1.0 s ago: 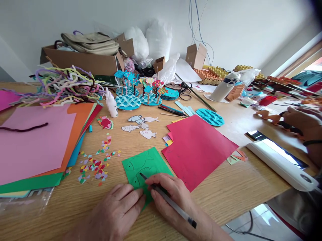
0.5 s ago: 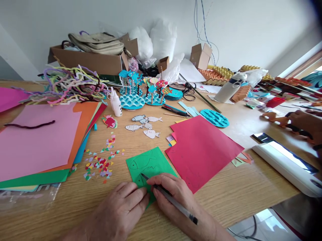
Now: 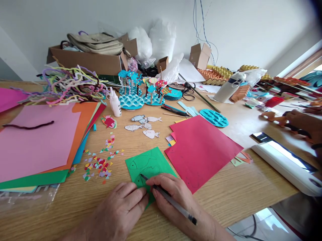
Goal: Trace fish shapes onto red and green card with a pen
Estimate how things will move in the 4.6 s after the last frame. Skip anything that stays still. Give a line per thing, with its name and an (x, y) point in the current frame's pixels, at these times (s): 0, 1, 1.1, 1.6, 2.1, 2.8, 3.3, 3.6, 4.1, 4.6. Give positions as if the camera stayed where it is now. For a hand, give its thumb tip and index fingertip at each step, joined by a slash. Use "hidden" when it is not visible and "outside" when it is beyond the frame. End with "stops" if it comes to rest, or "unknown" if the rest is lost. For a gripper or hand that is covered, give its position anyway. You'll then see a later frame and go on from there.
clear pen with black cap: (168, 199) (169, 197) (169, 197) (170, 196) (170, 197) (171, 195) (172, 195) (172, 195) stops
right hand: (154, 189)/(145, 186) (155, 189)/(146, 185) (155, 189)/(146, 185) (155, 187)/(147, 184) (156, 188)/(147, 184) (157, 186)/(149, 184) (159, 186)/(150, 183) (159, 185)/(150, 183) (160, 184)/(151, 182) (161, 183)/(152, 181)

